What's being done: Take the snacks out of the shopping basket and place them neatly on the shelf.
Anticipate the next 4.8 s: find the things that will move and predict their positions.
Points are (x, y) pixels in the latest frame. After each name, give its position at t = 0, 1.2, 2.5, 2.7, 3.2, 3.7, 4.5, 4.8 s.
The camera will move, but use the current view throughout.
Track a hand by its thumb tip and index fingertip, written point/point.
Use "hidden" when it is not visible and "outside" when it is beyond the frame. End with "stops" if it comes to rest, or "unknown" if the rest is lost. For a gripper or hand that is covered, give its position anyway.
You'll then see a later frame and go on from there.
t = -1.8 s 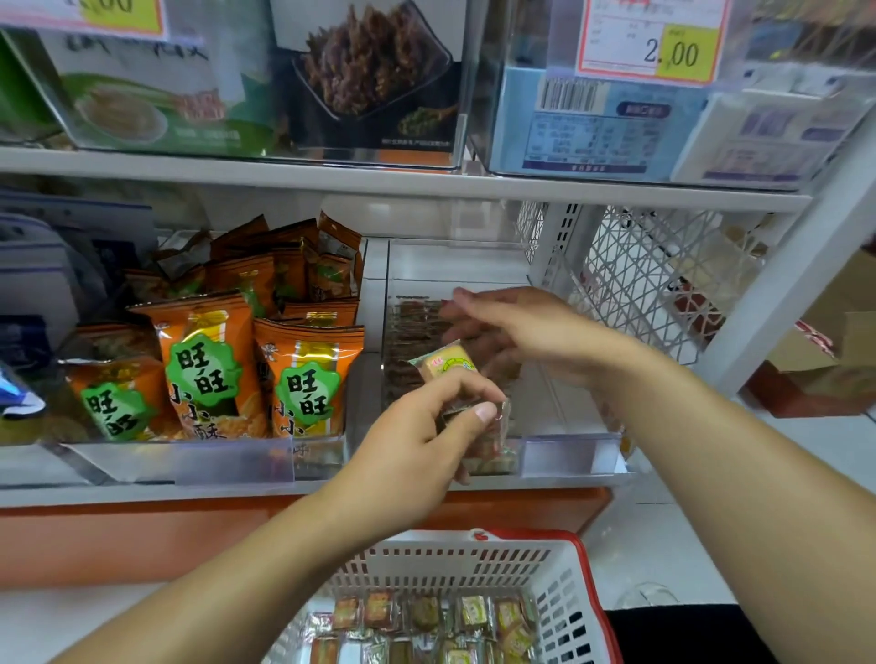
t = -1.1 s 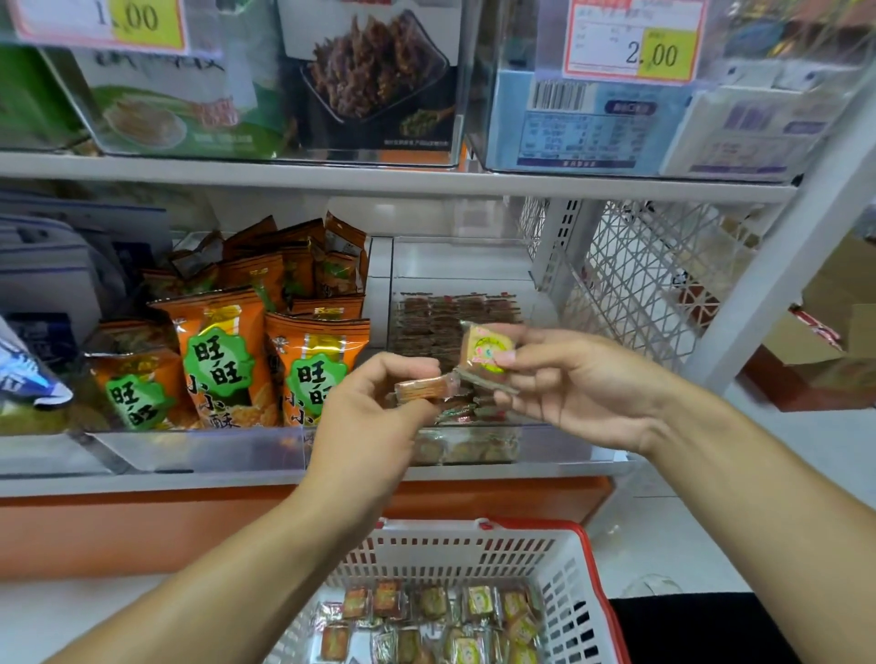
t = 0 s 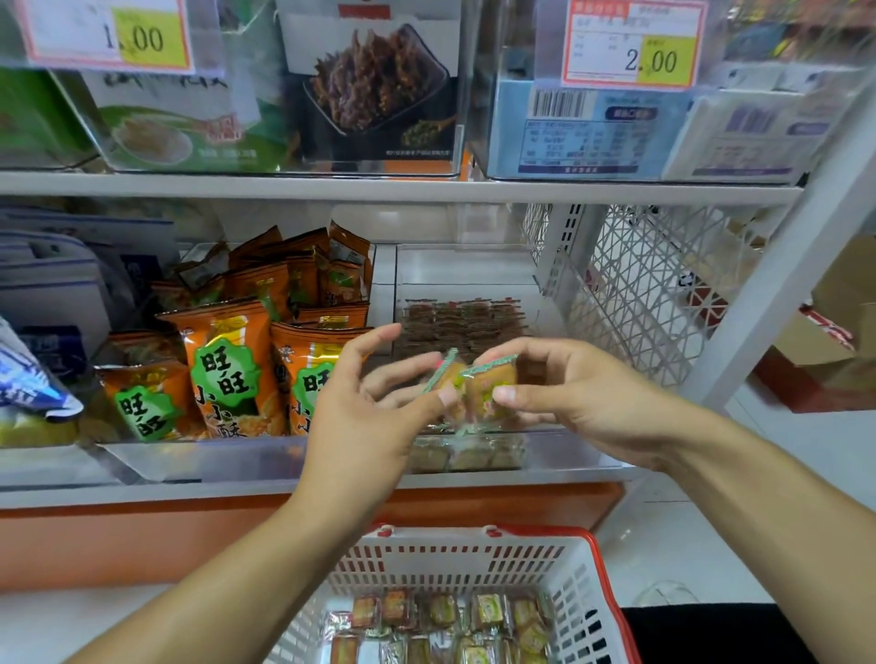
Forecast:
bunch of small wrapped snacks: hidden hidden outside outside outside outside (462, 469) (472, 439)
left hand: (456, 395)/(405, 327) (503, 509)/(493, 396) outside outside outside outside (440, 472)/(462, 452) (488, 463)/(467, 420)
right hand: (497, 402)/(475, 370) (512, 371)/(529, 327) outside/(494, 627) outside/(496, 655) outside outside (479, 477)/(467, 427) (479, 442)/(472, 416)

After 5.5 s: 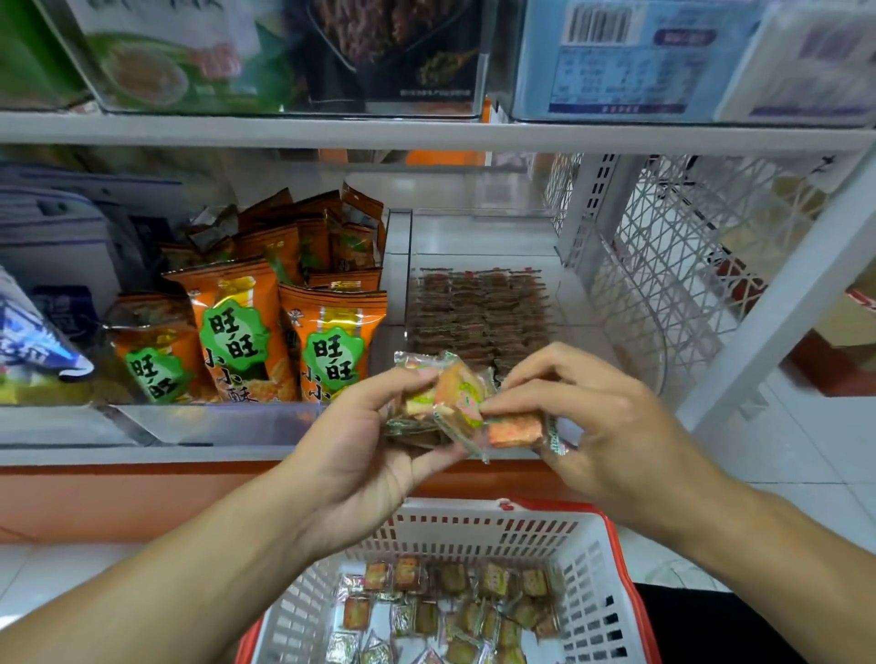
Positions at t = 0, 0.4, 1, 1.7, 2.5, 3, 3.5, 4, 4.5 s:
bunch of small wrapped snacks: (458, 408) (465, 424) (477, 421) (477, 390) (451, 354) (450, 362) (449, 363) (445, 358) (455, 374)
left hand: (444, 381)/(469, 379) (472, 415)/(481, 413) (469, 411)/(494, 409) (467, 360)/(464, 352) (438, 335)/(421, 312) (472, 376)/(464, 353) (476, 379)/(464, 351) (458, 354)/(457, 338) (441, 405)/(449, 376)
right hand: (513, 425)/(485, 401) (506, 455)/(486, 406) (519, 434)/(489, 398) (523, 432)/(499, 384) (500, 393)/(482, 348) (549, 372)/(542, 338) (553, 373)/(546, 302) (503, 323)/(505, 295) (490, 370)/(462, 353)

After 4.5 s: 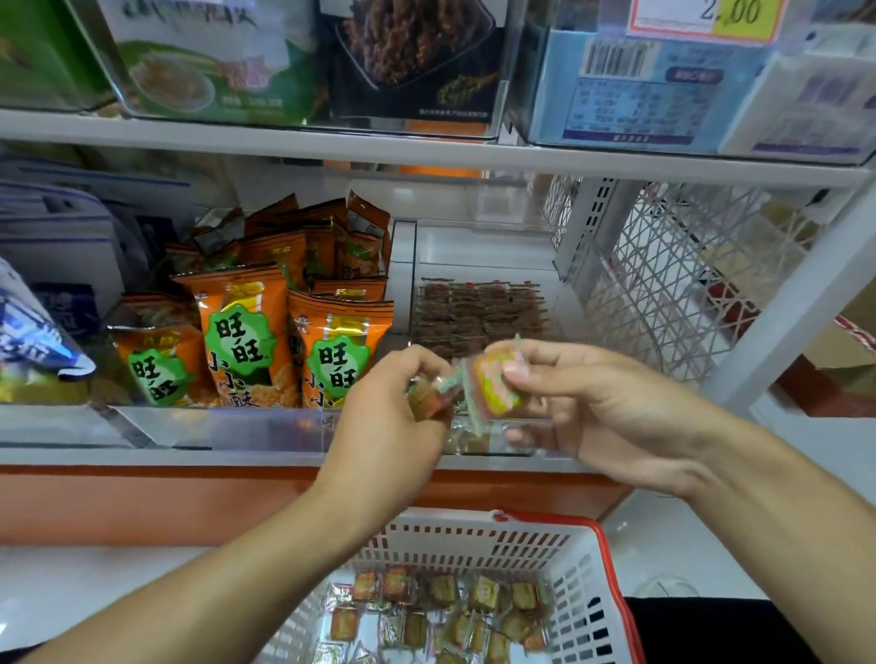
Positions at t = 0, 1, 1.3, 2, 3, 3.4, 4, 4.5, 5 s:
bunch of small wrapped snacks: (465, 387) (458, 398) (453, 410) (451, 414) (561, 387) hidden hidden hidden hidden
left hand: (444, 416)/(454, 388) (439, 378)/(448, 342) (442, 385)/(455, 358) (404, 347)/(450, 353) (508, 463)/(499, 386) (504, 476)/(503, 396) (508, 494)/(507, 396) (496, 499)/(492, 470) outside
right hand: (498, 384)/(469, 367) (498, 407)/(459, 413) (473, 432)/(473, 415) (470, 436)/(454, 410) (555, 405)/(559, 386) (564, 415)/(559, 333) (545, 405)/(550, 335) (540, 360)/(519, 328) outside

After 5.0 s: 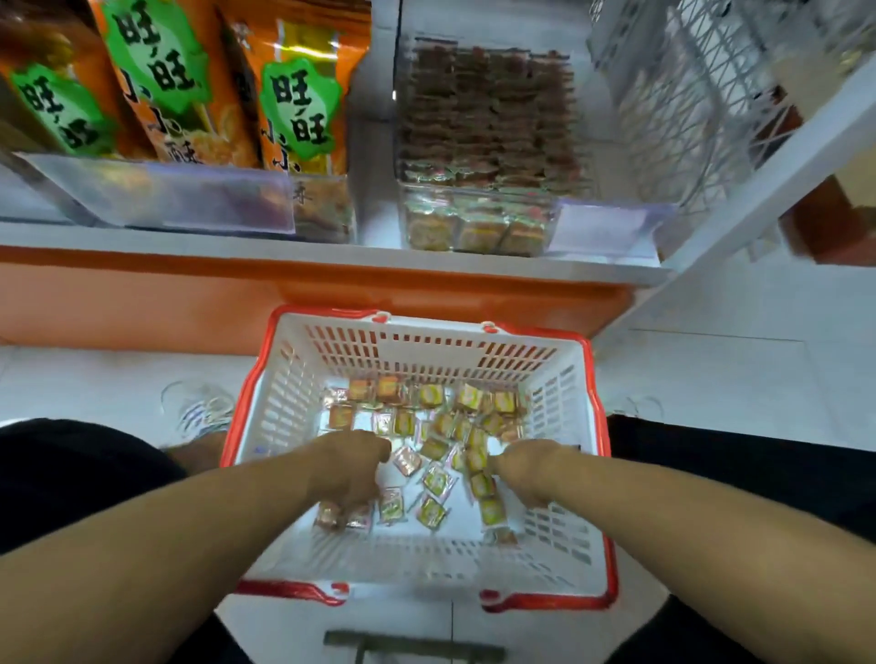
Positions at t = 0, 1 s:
bunch of small wrapped snacks: (465, 496) (457, 475)
left hand: (377, 486)/(384, 453) (426, 498)/(438, 464)
right hand: (524, 488)/(500, 469) (474, 504)/(479, 505)

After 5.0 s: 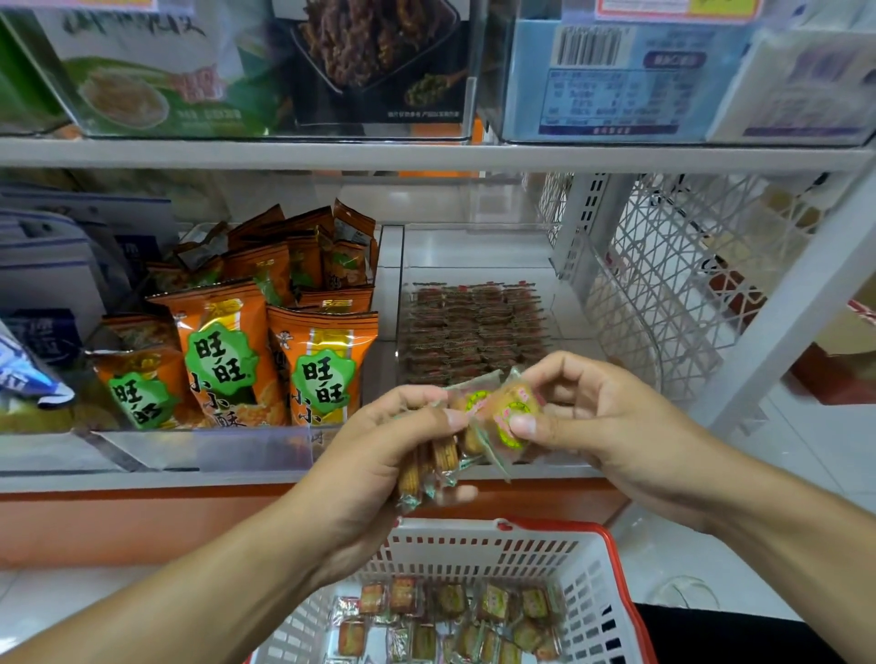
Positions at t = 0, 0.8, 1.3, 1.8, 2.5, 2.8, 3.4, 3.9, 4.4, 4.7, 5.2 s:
bunch of small wrapped snacks: (468, 431) (466, 423) (438, 418) (439, 418) (438, 421) (437, 419) (432, 425) (435, 428) (432, 426) (464, 421) (466, 417)
small wrapped snack packet: (511, 415) (516, 402) (585, 360) (562, 407) (561, 410) (558, 399) (570, 407) hidden hidden hidden hidden
left hand: (469, 423)/(461, 403) (483, 457)/(466, 400) (486, 434)/(456, 387) (488, 428)/(457, 388) (486, 438)/(458, 397) (484, 437)/(456, 396) (484, 441)/(452, 399) (482, 444)/(452, 403) (482, 427)/(452, 397) (454, 389)/(465, 397) (453, 417)/(452, 395)
right hand: (514, 430)/(513, 402) (514, 414)/(499, 370) (566, 380)/(557, 347) (563, 397)/(535, 401) (533, 408)/(562, 411) (566, 412)/(561, 390) (546, 399)/(550, 405) (519, 409)/(561, 418) (563, 368)/(574, 363) (507, 429)/(496, 386) (505, 442)/(481, 396)

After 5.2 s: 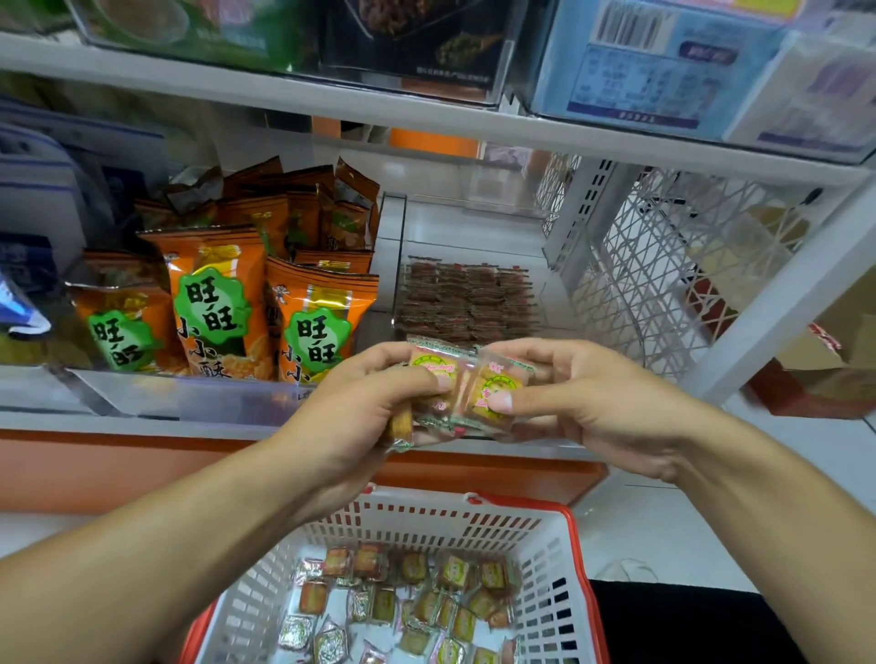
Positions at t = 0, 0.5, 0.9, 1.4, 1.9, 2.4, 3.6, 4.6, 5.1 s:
bunch of small wrapped snacks: (458, 387) (440, 359) (414, 363) (437, 393) (422, 404) (419, 411) (449, 355) (507, 358) (545, 288)
left hand: (446, 386)/(446, 366) (409, 349)/(420, 352) (424, 364)/(404, 329) (448, 376)/(432, 356) (380, 346)/(403, 343) (390, 352)/(429, 350) (385, 347)/(413, 353) (440, 302)/(508, 359) (508, 436)/(500, 336)
right hand: (496, 412)/(474, 369) (502, 366)/(497, 327) (483, 406)/(458, 373) (478, 447)/(467, 394) (438, 452)/(424, 412) (428, 475)/(427, 424) (474, 379)/(426, 370) (494, 393)/(491, 303) (543, 296)/(549, 266)

